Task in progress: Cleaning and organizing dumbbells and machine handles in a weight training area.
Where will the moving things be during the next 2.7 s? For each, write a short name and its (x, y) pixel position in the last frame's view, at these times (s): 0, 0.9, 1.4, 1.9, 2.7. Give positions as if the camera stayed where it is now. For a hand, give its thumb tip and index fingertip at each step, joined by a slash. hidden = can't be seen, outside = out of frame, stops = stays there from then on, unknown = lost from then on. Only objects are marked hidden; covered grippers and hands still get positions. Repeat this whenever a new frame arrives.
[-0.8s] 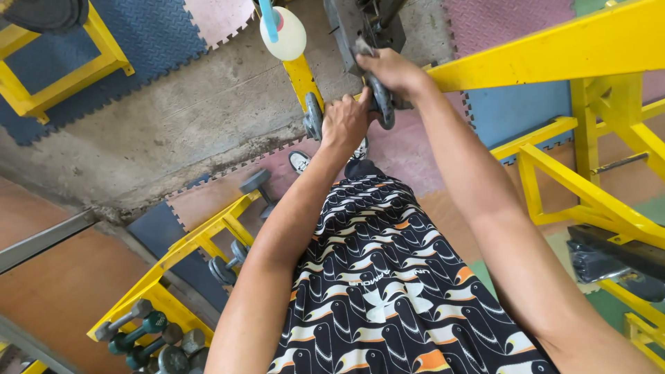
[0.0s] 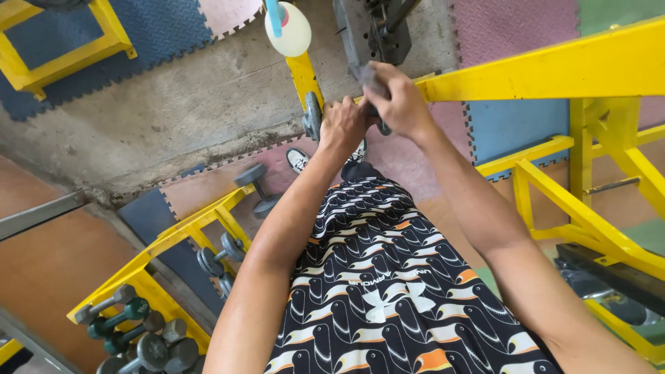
gray and tan cleaning cloth: (373, 80) (400, 53) (406, 115) (350, 100) (341, 103)
left hand: (374, 120)/(366, 93) (326, 90)/(309, 76) (323, 84)/(310, 75) (311, 83)/(313, 76) (312, 84)/(309, 71)
right hand: (367, 89)/(370, 70) (370, 103)/(380, 97) (386, 156)/(387, 139) (330, 109)/(339, 112) (334, 107)/(333, 113)

